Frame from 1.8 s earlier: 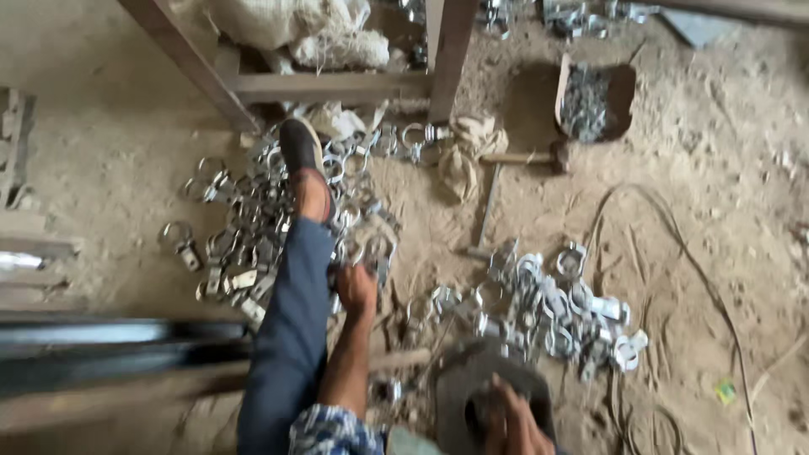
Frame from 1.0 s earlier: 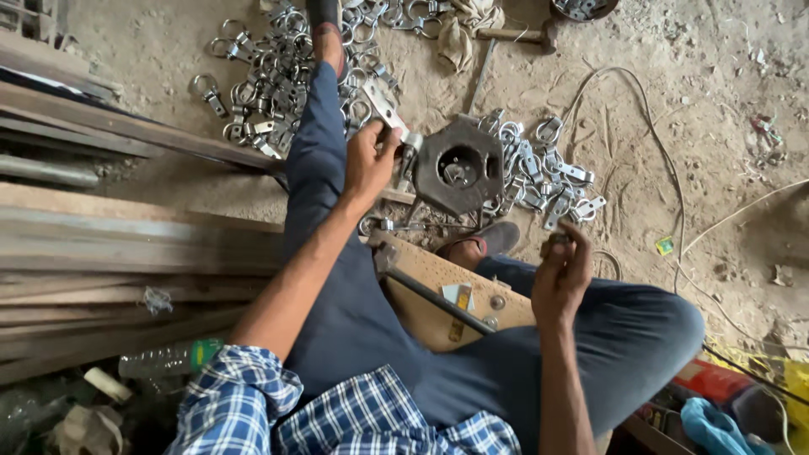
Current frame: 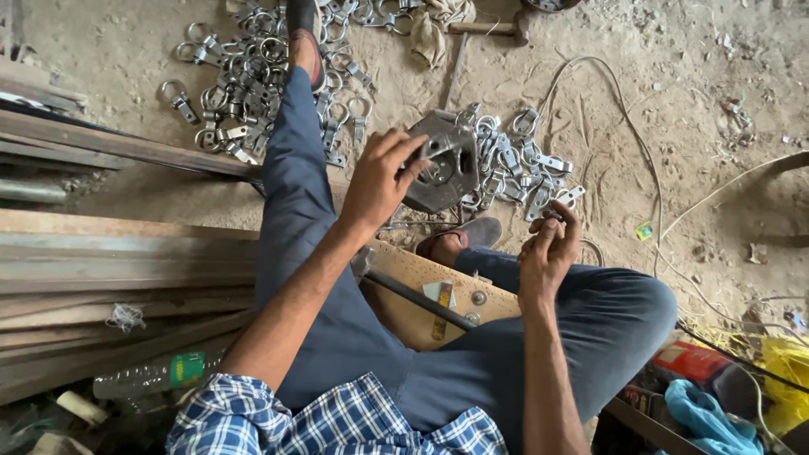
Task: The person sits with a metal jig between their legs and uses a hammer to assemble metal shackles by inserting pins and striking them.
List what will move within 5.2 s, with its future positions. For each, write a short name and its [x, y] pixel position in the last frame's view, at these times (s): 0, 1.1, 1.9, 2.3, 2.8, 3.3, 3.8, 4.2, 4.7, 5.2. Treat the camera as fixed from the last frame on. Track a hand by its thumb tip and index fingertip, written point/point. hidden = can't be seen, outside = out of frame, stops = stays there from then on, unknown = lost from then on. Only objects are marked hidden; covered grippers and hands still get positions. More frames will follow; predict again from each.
silver ring shackle with flat strap: [432, 149] [449, 174] [430, 177] [447, 161] [438, 162] [447, 169] [435, 178] [424, 181] [455, 169] [441, 173]
short steel punch: [551, 220] [544, 220] [544, 225] [545, 223] [542, 228] [480, 230] [422, 163] [416, 163] [402, 160] [399, 167]
left hand: [430, 164]/[422, 137] [440, 186]/[446, 161] [445, 191]/[421, 143] [414, 188]/[450, 155] [402, 163]/[394, 131] [378, 172]/[378, 160] [389, 181]/[390, 175] [392, 181]/[393, 175] [391, 190]/[388, 160] [401, 179]/[396, 168]
right hand: [550, 220]/[552, 206] [541, 219]/[544, 206] [544, 219]/[548, 204] [545, 217]/[548, 202] [538, 220]/[551, 203] [479, 231]/[494, 211] [418, 155]/[435, 137] [403, 159]/[416, 150] [388, 160]/[402, 150] [436, 182]/[452, 150]

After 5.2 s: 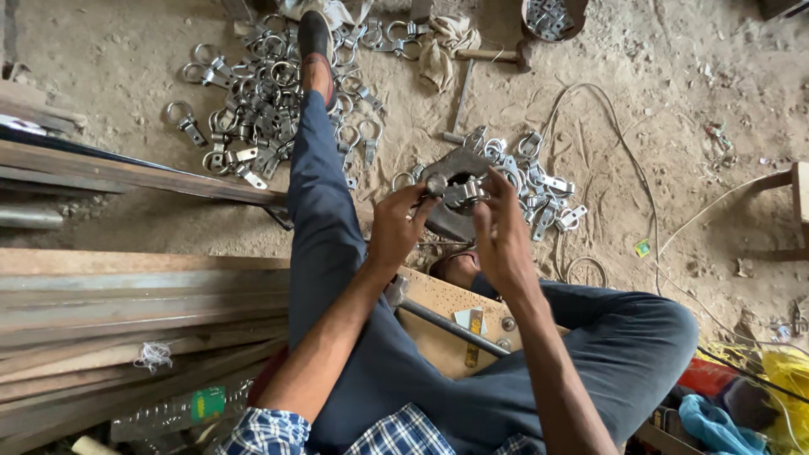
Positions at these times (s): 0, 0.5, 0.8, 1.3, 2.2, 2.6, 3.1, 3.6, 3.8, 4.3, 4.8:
steel-handled hammer: [446, 325] [446, 325] [446, 325] [446, 325] [516, 255] [504, 240] [528, 317] [526, 318] [526, 316] [529, 265] [521, 260]
short steel punch: [434, 188] [395, 178] [404, 186] [422, 185] [425, 191] [420, 195] [391, 185] [405, 187] [414, 189] [429, 205] [433, 189]
left hand: [436, 201]/[430, 190] [411, 184]/[409, 175] [419, 190]/[416, 185] [430, 194]/[426, 185] [430, 199]/[423, 190] [424, 202]/[422, 184] [403, 189]/[403, 179] [416, 193]/[415, 183] [421, 198]/[420, 186] [424, 210]/[426, 186] [431, 201]/[425, 197]
right hand: [480, 207]/[491, 174] [529, 251]/[524, 235] [529, 248]/[520, 234] [453, 297]/[455, 276] [518, 256]/[516, 251] [505, 251]/[506, 234] [535, 295]/[512, 308] [536, 294]/[510, 303] [537, 292]/[512, 302] [527, 269]/[525, 265] [514, 272]/[512, 271]

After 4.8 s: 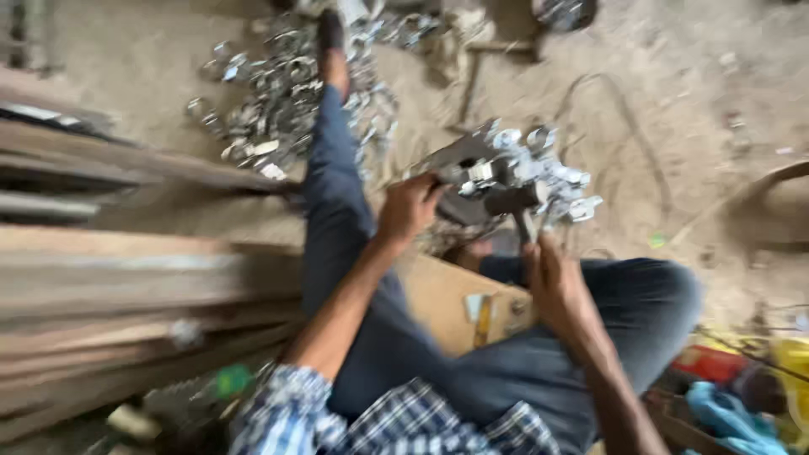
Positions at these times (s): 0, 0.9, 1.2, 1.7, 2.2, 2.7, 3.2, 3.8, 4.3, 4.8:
silver ring shackle with flat strap: [479, 172] [465, 169] [456, 176] [412, 159] [397, 154] [389, 151] [437, 167] [435, 178] [442, 178] [452, 187]
steel-handled hammer: [531, 244] [550, 273] [553, 276] [551, 274] [545, 275] [542, 274] [543, 276] [534, 268] [538, 191] [527, 269]
short steel punch: [445, 177] [439, 336] stops
left hand: [444, 189]/[437, 186] [510, 217]/[494, 180] [491, 185]/[483, 165] [384, 157]/[375, 127] [370, 158]/[369, 132] [359, 156]/[357, 133] [413, 167]/[401, 148] [401, 171]/[413, 171] [404, 174]/[416, 171] [409, 177]/[422, 180]
right hand: [524, 254]/[522, 254] [572, 250]/[540, 258] [581, 248]/[545, 258] [576, 248]/[541, 256] [573, 246]/[537, 257] [571, 245]/[535, 257] [571, 247]/[537, 258] [532, 245]/[518, 256] [518, 199]/[527, 182] [525, 251]/[512, 263]

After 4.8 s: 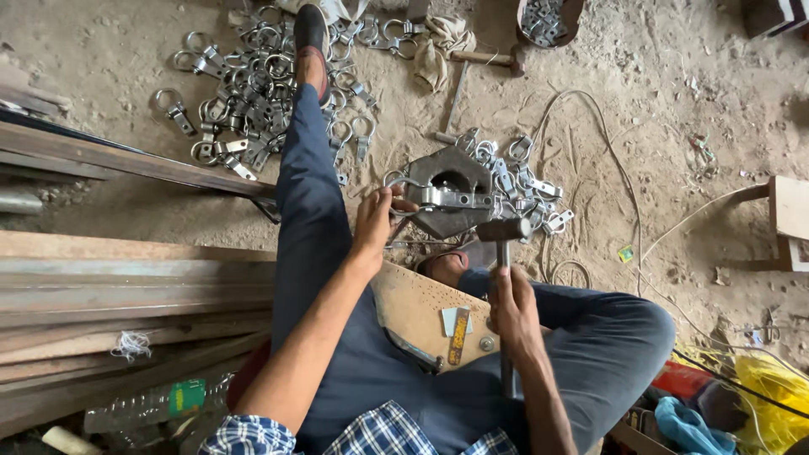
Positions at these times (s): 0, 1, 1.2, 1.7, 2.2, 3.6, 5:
silver ring shackle with flat strap: [432, 198] [413, 211] [416, 210] [425, 196] [426, 199] [428, 202] [423, 212]
steel-handled hammer: [504, 288] [501, 296] [501, 295] [501, 297] [501, 295] [536, 237] [548, 242]
left hand: [388, 187]/[401, 190] [409, 240]/[398, 211] [406, 243]/[415, 193] [407, 230]/[424, 199] [412, 226]/[410, 183] [418, 231]/[417, 190] [399, 208]/[401, 230]
right hand: [503, 270]/[490, 281] [503, 275]/[487, 283] [503, 276]/[487, 284] [505, 272]/[486, 283] [505, 274]/[489, 282] [536, 235]/[521, 241] [547, 239]/[532, 243]

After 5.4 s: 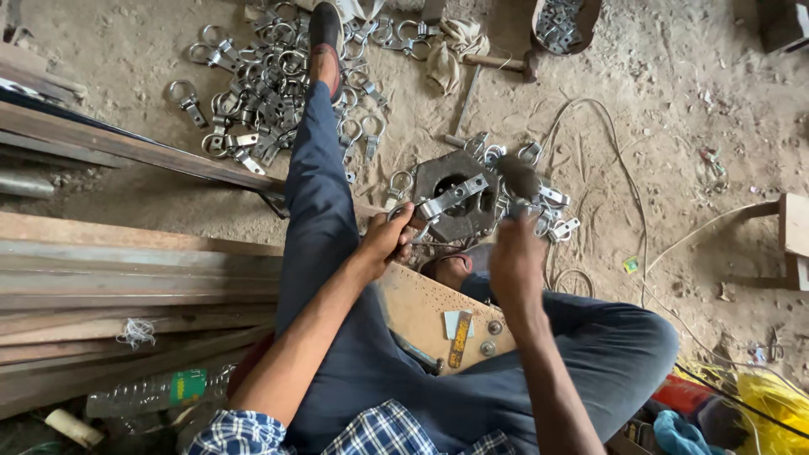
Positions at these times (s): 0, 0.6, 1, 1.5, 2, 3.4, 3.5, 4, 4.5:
silver ring shackle with flat strap: [434, 207] [433, 197] [432, 214] [428, 206] [416, 193] [416, 199] stops
steel-handled hammer: [518, 221] [518, 259] [705, 217] [496, 243] [483, 326] [463, 305] [467, 307] [444, 104] [478, 120]
left hand: [411, 205]/[411, 226] [421, 226]/[405, 231] [407, 238]/[406, 233] [408, 234]/[409, 228] [393, 206]/[390, 214] [386, 202]/[372, 216] [385, 203]/[371, 215] [387, 213]/[373, 222] [390, 210]/[380, 217]
right hand: [512, 218]/[521, 218] [517, 251]/[504, 262] [638, 234]/[608, 225] [500, 238]/[486, 246] [478, 311]/[463, 327] [451, 297]/[447, 306] [453, 303]/[455, 313] [443, 122]/[450, 127] [447, 125]/[469, 125]

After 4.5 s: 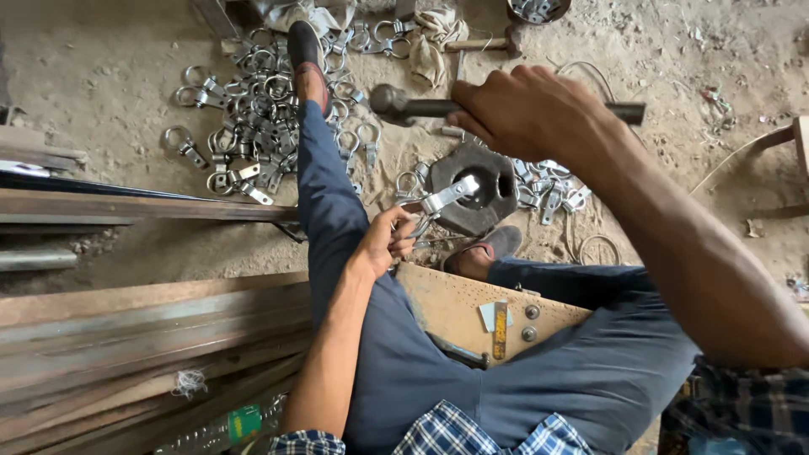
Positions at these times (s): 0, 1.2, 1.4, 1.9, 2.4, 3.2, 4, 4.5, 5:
silver ring shackle with flat strap: [434, 202] [427, 199] [428, 202] [432, 202] [432, 199] [416, 191] [413, 193] [451, 193] [453, 194]
steel-handled hammer: [487, 109] [512, 263] stops
left hand: [408, 213]/[400, 222] [414, 207]/[415, 203] [419, 209]/[416, 202] [425, 208]/[414, 191] [440, 216]/[417, 180] [397, 189]/[402, 184] [424, 198]/[414, 196] [456, 215]/[440, 177] [454, 213]/[443, 174]
right hand: [457, 120]/[477, 114] [506, 264]/[512, 254] [505, 263]/[510, 257] [506, 262]/[511, 256] stops

